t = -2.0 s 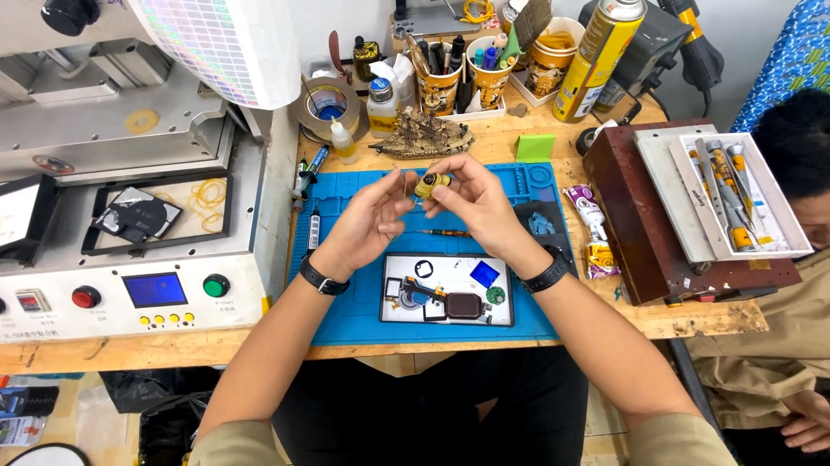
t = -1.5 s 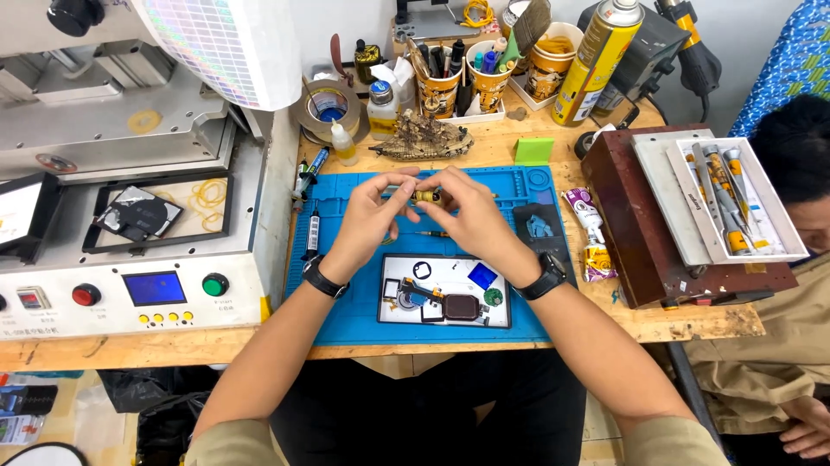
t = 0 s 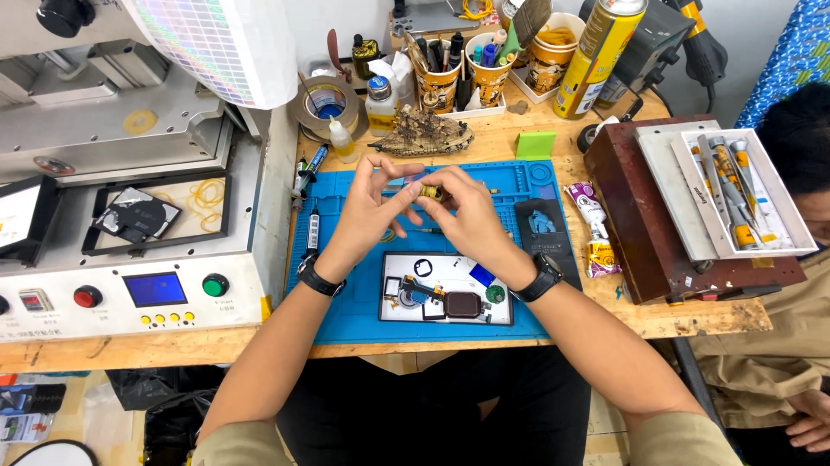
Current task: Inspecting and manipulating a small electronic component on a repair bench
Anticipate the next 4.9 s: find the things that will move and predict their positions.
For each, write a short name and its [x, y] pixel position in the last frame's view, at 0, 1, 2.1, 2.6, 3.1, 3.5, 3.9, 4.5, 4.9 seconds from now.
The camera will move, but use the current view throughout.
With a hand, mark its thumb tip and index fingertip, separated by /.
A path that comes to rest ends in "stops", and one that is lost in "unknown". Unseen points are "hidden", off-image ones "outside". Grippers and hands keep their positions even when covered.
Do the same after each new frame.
small watch case wrapped in yellow rubber bands: [431, 192] [445, 169] [436, 183] [430, 193] [426, 196] [427, 195] [422, 199] [419, 199] [424, 192]
left hand: [416, 183]/[403, 174] [426, 202]/[436, 200] [404, 175]/[421, 184] [413, 186]/[419, 175] [414, 192]/[422, 181] [419, 197]/[421, 181] [409, 198]/[422, 183] [396, 181]/[420, 183] [399, 183]/[421, 181]
right hand: [420, 196]/[418, 179] [451, 164]/[445, 158] [436, 190]/[432, 171] [425, 198]/[419, 180] [429, 200]/[427, 192] [428, 200]/[423, 188] [427, 199]/[413, 187] [425, 202]/[413, 197] [423, 197]/[414, 187]

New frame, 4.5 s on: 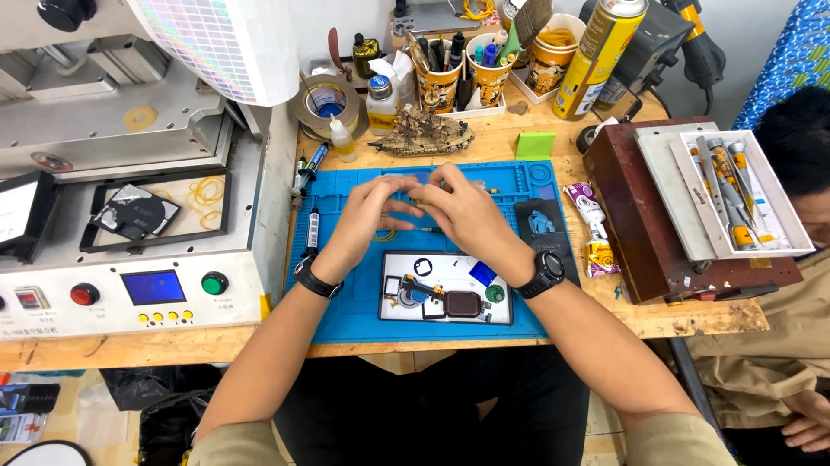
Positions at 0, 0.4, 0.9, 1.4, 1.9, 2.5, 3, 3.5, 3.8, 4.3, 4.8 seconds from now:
small watch case wrapped in yellow rubber bands: [419, 199] [424, 192] [428, 184] [430, 181] [430, 181] [429, 182] [428, 183] [429, 183] [422, 181] [423, 186] [419, 189]
left hand: [397, 181]/[420, 183] [399, 183]/[421, 181] [408, 184]/[422, 177] [419, 191]/[416, 176] [421, 190]/[417, 175] [421, 189]/[418, 177] [432, 205]/[424, 161] [431, 205]/[422, 153] [428, 201]/[417, 158] [430, 206]/[426, 156] [435, 209]/[423, 161]
right hand: [425, 202]/[413, 197] [423, 196]/[414, 186] [429, 186]/[426, 167] [430, 181]/[429, 164] [431, 183]/[431, 166] [426, 185]/[422, 167] [435, 176]/[432, 168] [437, 174]/[431, 171] [431, 181]/[427, 165] [428, 187]/[430, 158] [422, 197]/[425, 161]

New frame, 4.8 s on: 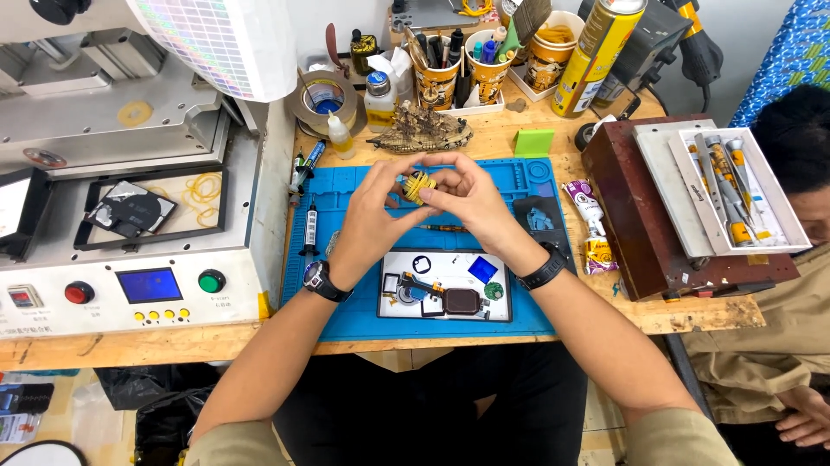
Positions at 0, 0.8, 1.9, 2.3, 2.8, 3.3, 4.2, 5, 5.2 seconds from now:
small watch case wrapped in yellow rubber bands: [416, 186] [414, 207] [412, 197] [429, 187] [428, 188] [411, 210] [433, 184] [435, 183] [429, 190]
left hand: [433, 206]/[421, 157] [440, 216]/[438, 173] [433, 209]/[433, 171] [431, 203]/[424, 160] [438, 210]/[434, 169] [439, 215]/[437, 175] [438, 208]/[435, 161] stops
right hand: [419, 194]/[423, 158] [417, 203]/[419, 158] [418, 208]/[424, 147] [431, 183]/[434, 144] [430, 186]/[435, 147] [416, 209]/[418, 156] [435, 183]/[438, 141] [436, 182]/[444, 140] [432, 187]/[438, 145]

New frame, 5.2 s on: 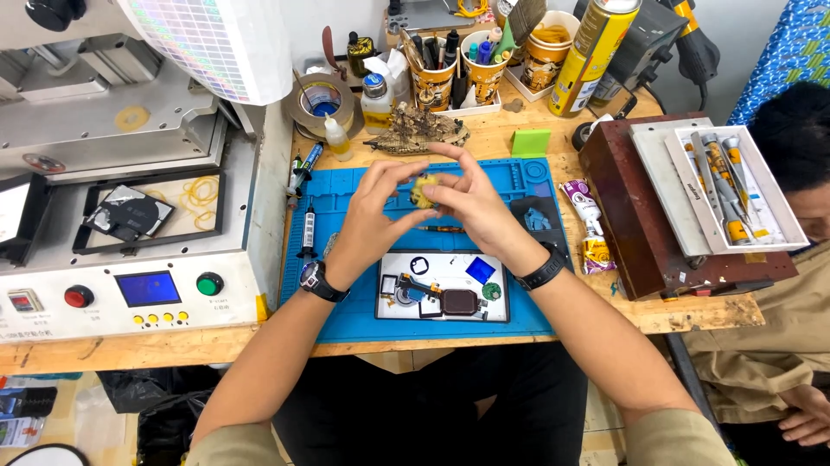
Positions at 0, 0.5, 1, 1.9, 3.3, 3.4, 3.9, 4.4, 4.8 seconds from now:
small watch case wrapped in yellow rubber bands: [425, 192] [426, 188] [409, 207] [427, 191] [422, 195] [410, 208] [419, 197] [427, 188] [426, 185]
right hand: [428, 188]/[434, 146] [425, 185]/[431, 143] [412, 210]/[416, 156] [428, 194]/[431, 143] [425, 195]/[425, 150] [418, 207]/[416, 159] [420, 200]/[423, 152] [427, 188]/[436, 141] [427, 192]/[436, 140]

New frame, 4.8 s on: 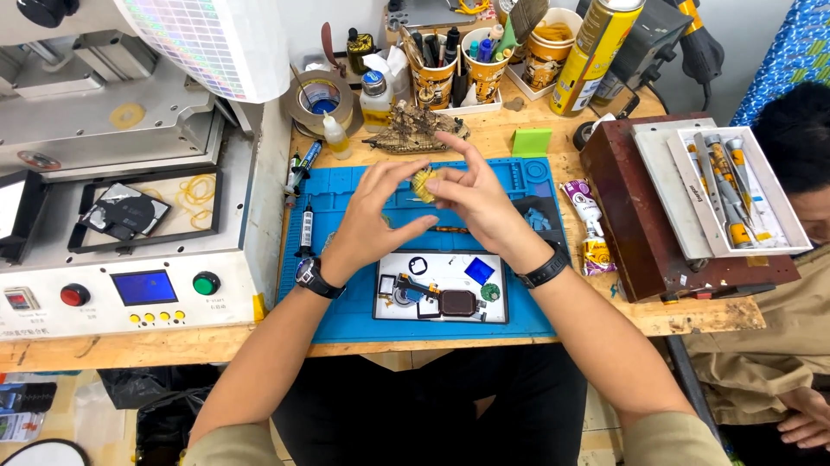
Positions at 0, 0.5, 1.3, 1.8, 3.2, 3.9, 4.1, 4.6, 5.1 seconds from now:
left hand: [437, 219]/[432, 166] [436, 216]/[431, 165] [427, 205]/[426, 165] [429, 206]/[429, 161] [428, 207]/[421, 163] [383, 187]/[387, 185] [386, 209]/[390, 201] [409, 186]/[399, 180] [409, 187]/[405, 182]
right hand: [427, 192]/[437, 140] [426, 190]/[435, 140] [428, 185]/[437, 143] [431, 185]/[441, 138] [422, 192]/[421, 152] [432, 176]/[427, 157] [429, 178]/[422, 157] [416, 197]/[414, 170] [415, 199]/[419, 172]

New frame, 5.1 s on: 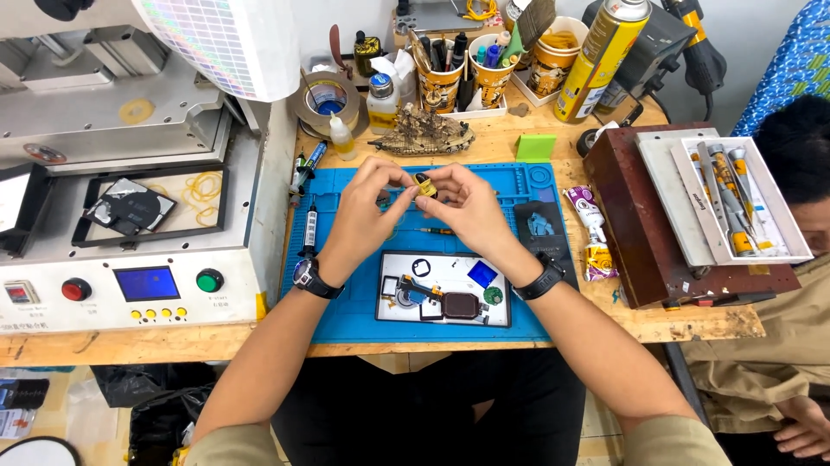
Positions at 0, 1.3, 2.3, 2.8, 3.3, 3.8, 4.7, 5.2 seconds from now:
thin yellow rubber band: hidden [407, 187] [397, 226] stops
left hand: [415, 189]/[412, 185] [402, 178]/[402, 182] [386, 211]/[386, 210] [418, 191]/[404, 183] [410, 183]/[407, 180] [416, 188]/[414, 185] [409, 182]/[407, 182] [392, 168]/[394, 174]
right hand: [420, 202]/[424, 175] [427, 195]/[422, 177] [437, 185]/[434, 169] [432, 187]/[422, 168] [431, 182]/[420, 166] [430, 184]/[422, 154] [430, 192]/[416, 182] [430, 192]/[428, 171]

